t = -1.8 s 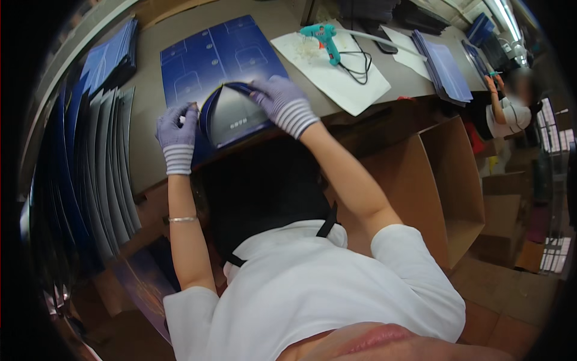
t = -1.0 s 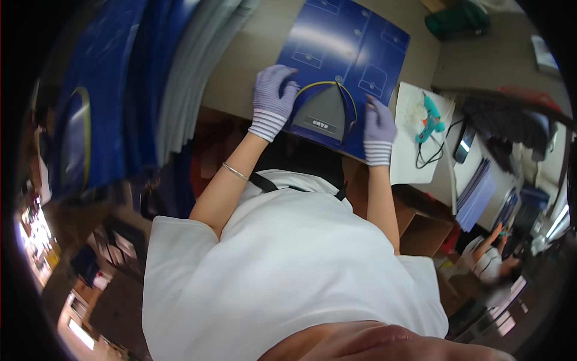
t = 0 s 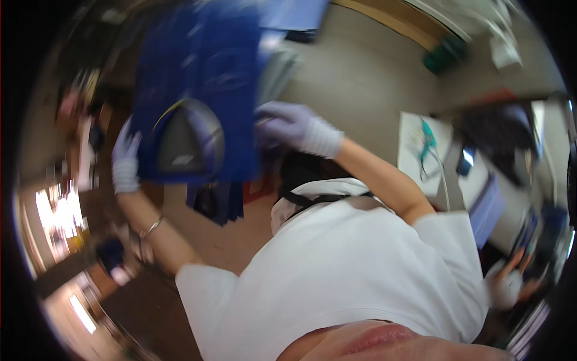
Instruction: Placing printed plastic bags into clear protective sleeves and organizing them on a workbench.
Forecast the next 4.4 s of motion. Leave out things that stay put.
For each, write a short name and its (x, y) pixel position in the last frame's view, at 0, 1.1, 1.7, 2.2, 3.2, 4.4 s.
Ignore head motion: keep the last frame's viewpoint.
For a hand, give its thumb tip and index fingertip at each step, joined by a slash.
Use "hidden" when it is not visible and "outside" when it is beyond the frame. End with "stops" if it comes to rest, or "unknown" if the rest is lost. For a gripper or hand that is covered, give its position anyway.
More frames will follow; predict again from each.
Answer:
left hand: (138, 133)/(134, 117) (306, 164)/(298, 152) (351, 183)/(343, 171) (360, 167)/(358, 152) (318, 152)/(313, 143) (347, 130)/(335, 130)
right hand: (267, 123)/(259, 120) (459, 157)/(471, 156) unknown

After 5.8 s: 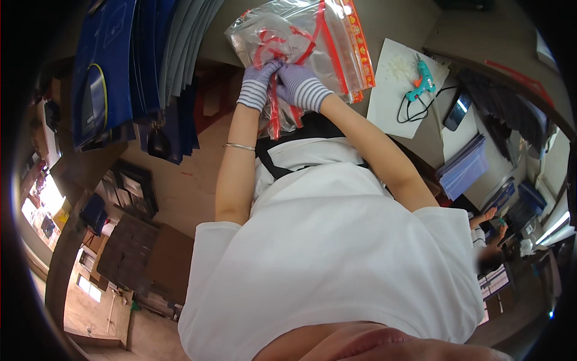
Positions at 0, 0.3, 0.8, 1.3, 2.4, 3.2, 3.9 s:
bundle of clear sleeves with red strips: (298, 54) (289, 63) (285, 57) (261, 64) (334, 3) (318, 25) (335, 0)
left hand: (279, 62)/(278, 56) (258, 72)/(252, 64) (263, 70)/(259, 64) (221, 84)/(218, 77) (282, 39)/(280, 39) (267, 50)/(267, 50) (209, 17)/(204, 18)
right hand: (277, 85)/(283, 79) (314, 54)/(319, 41) (294, 54)/(306, 43) (309, 55)/(315, 41) outside (301, 71)/(304, 55) (443, 160)/(454, 167)

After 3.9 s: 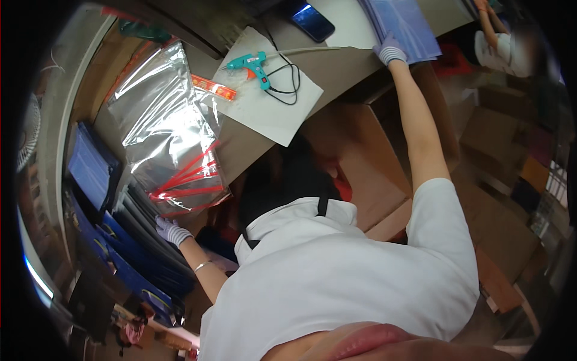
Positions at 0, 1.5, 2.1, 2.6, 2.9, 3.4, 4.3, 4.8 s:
blue paper shirt with yellow-trimmed collar: (122, 266) (122, 266) (122, 266) (122, 266) (122, 266) (122, 266) (146, 296) (161, 275)
stack of light blue paper trousers: (401, 25) (281, 74) stops
open cardboard box: (379, 153) (417, 130) (376, 179) stops
red plastic stool: (341, 185) (341, 185) (341, 185) (319, 193) (323, 188) (330, 155) hidden hidden
left hand: (156, 218)/(158, 217) (259, 148)/(264, 127) (262, 147)/(267, 126) (263, 148)/(268, 126) (266, 154)/(265, 130) (234, 177)/(231, 168) (122, 277)/(117, 270) (174, 316)/(173, 313)
right hand: (375, 47)/(391, 33) (378, 94)/(376, 94) (391, 88)/(388, 82) (316, 170)/(322, 165) (310, 154)/(314, 151) (321, 137)/(323, 137) (205, 169)/(209, 175) (157, 214)/(150, 208)

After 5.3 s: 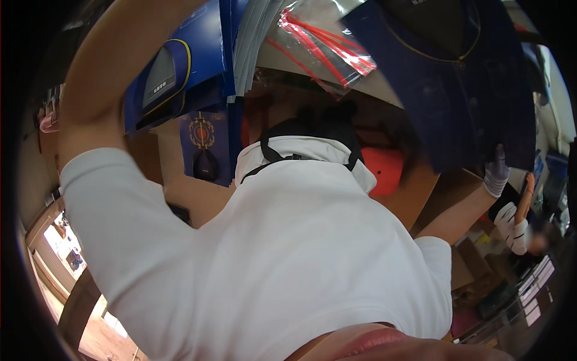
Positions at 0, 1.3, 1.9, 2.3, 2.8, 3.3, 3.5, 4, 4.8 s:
blue paper shirt with yellow-trimmed collar: (451, 81) (420, 104) (406, 143) (389, 106) (390, 104) (353, 80) (359, 82) (363, 77) (386, 38)
clear sleeve with orange header: hidden (338, 28) (356, 20) (358, 24) (350, 27) (352, 28) (360, 29) (363, 62) (383, 33)
left hand: outside (359, 40)/(353, 41) (353, 16)/(348, 14) (346, 40)/(346, 33) (324, 49)/(325, 46) (319, 36)/(315, 37) (327, 36)/(315, 35) (313, 92)/(311, 96) (342, 124)/(346, 126)
right hand: (491, 150)/(500, 141) (418, 164)/(427, 158) (443, 194)/(443, 182) (409, 155)/(408, 146) (402, 153)/(402, 146) (383, 126)/(380, 137) (412, 51)/(416, 53) (401, 111)/(401, 112) (368, 99)/(366, 87)

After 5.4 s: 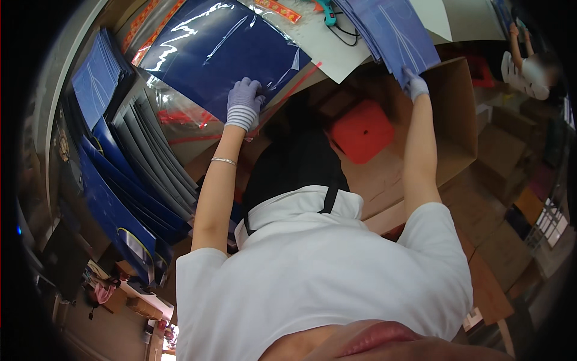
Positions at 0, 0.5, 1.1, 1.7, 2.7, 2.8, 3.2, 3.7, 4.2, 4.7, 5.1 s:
blue paper shirt with yellow-trimmed collar: (225, 56) (220, 63) (227, 84) (229, 70) (225, 57) (211, 67) (257, 104) (262, 111) (254, 112) (251, 113) (250, 107)
clear sleeve with orange header: (223, 54) (225, 64) (228, 79) (232, 67) (243, 61) (234, 74) (255, 93) (261, 103) (251, 104) (245, 102) (244, 98)
light blue paper trousers: (401, 38) (315, 138) (311, 124) (332, 138) (285, 191) (245, 161) (207, 126) (215, 136) (213, 130) (217, 116) (213, 110)
left hand: (261, 97)/(256, 90) (259, 78)/(257, 77) (249, 91)/(247, 88) (278, 51)/(275, 49) (265, 81)/(264, 76) (271, 99)/(269, 92) (249, 138)/(253, 136) (241, 142)/(246, 137) (235, 143)/(245, 142) (206, 136)/(215, 125) (262, 124)/(259, 116)
right hand: (404, 65)/(403, 73) (382, 138)/(379, 134) (385, 141)/(391, 129) (364, 163)/(364, 164) (314, 166)/(316, 171) (300, 137)/(299, 137) (291, 121)/(291, 118) (248, 145)/(245, 139) (416, 123)/(419, 116) (290, 152)/(282, 155) (299, 147)/(291, 148)

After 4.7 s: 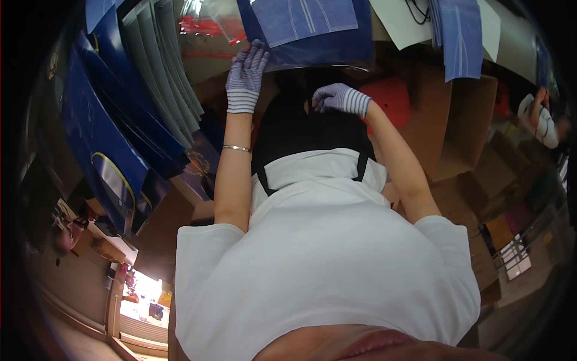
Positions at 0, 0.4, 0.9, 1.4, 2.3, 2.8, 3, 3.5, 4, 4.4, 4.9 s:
blue paper shirt with yellow-trimmed collar: (311, 41) (310, 35) (292, 2) (404, 59) (381, 106) (384, 95) (380, 97) (388, 103) (369, 80) (370, 85) hidden
blue paper shirt with yellow-trimmed collar: (101, 153) (101, 153) (101, 153) (101, 153) (101, 153) (101, 153) (101, 153) (101, 153) (101, 153) (101, 153) (114, 171)
clear sleeve with orange header: (307, 27) (306, 24) outside (400, 51) (381, 100) (383, 90) (380, 91) (388, 103) (369, 80) (370, 85) hidden
clear sleeve with orange header: hidden hidden hidden hidden (372, 71) (364, 75) (345, 88) (353, 68) outside outside outside
light blue paper trousers: (305, 18) (304, 16) outside (392, 47) hidden hidden hidden hidden hidden hidden hidden
left hand: (236, 54)/(251, 44) (306, 60)/(306, 50) (290, 49)/(283, 37) (246, 34)/(245, 24) (288, 37)/(292, 25) (340, 88)/(328, 70) (334, 89)/(332, 84) (328, 92)/(327, 78) outside (249, 48)/(210, 29) (185, 233)/(167, 196)
right hand: (323, 99)/(313, 99) (334, 97)/(324, 96) (364, 30)/(359, 35) (449, 79)/(441, 64) (372, 105)/(379, 103) (364, 94)/(372, 88) (360, 80)/(358, 75) (384, 62)/(383, 56) (386, 62)/(387, 58) (283, 45)/(275, 39) (149, 194)/(137, 166)

